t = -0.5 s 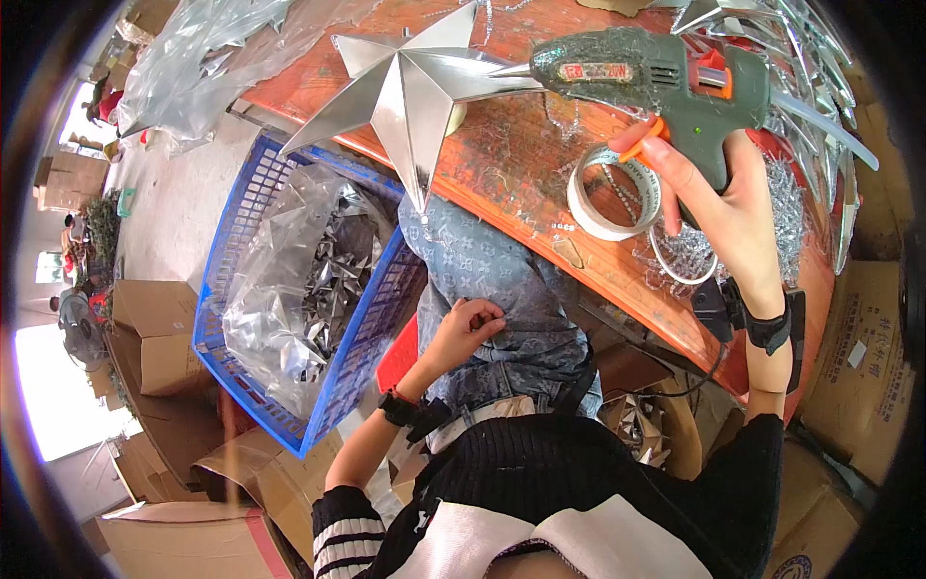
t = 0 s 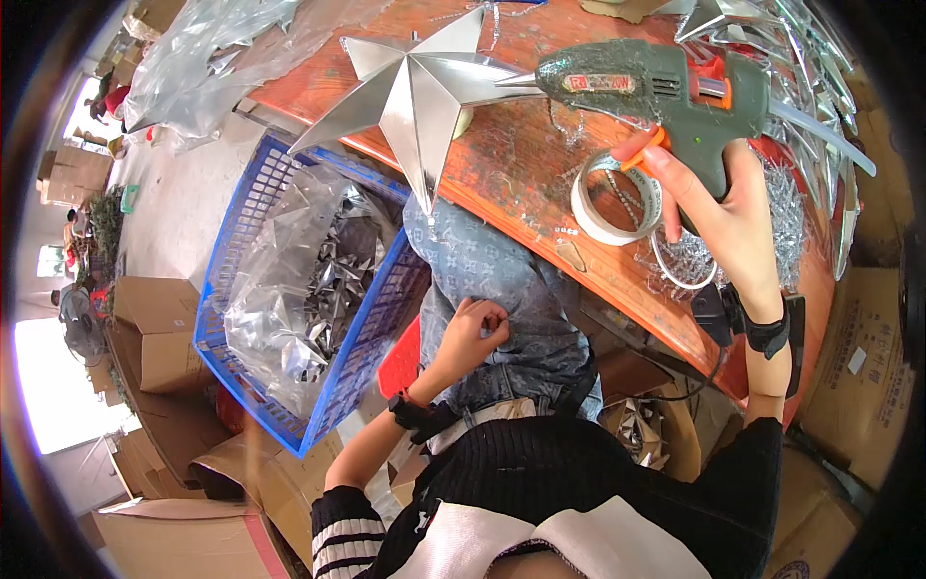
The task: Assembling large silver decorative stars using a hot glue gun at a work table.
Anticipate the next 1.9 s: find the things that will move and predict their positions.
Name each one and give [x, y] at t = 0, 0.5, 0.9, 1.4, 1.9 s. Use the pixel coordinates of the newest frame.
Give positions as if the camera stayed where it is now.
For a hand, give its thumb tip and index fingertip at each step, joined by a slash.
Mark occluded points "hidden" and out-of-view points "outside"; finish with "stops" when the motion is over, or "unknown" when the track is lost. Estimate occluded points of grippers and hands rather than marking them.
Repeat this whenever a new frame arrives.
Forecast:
left hand: [505, 327]/[501, 319] [501, 328]/[501, 318] [505, 331]/[505, 319] [507, 326]/[504, 317] [453, 287]/[458, 289]

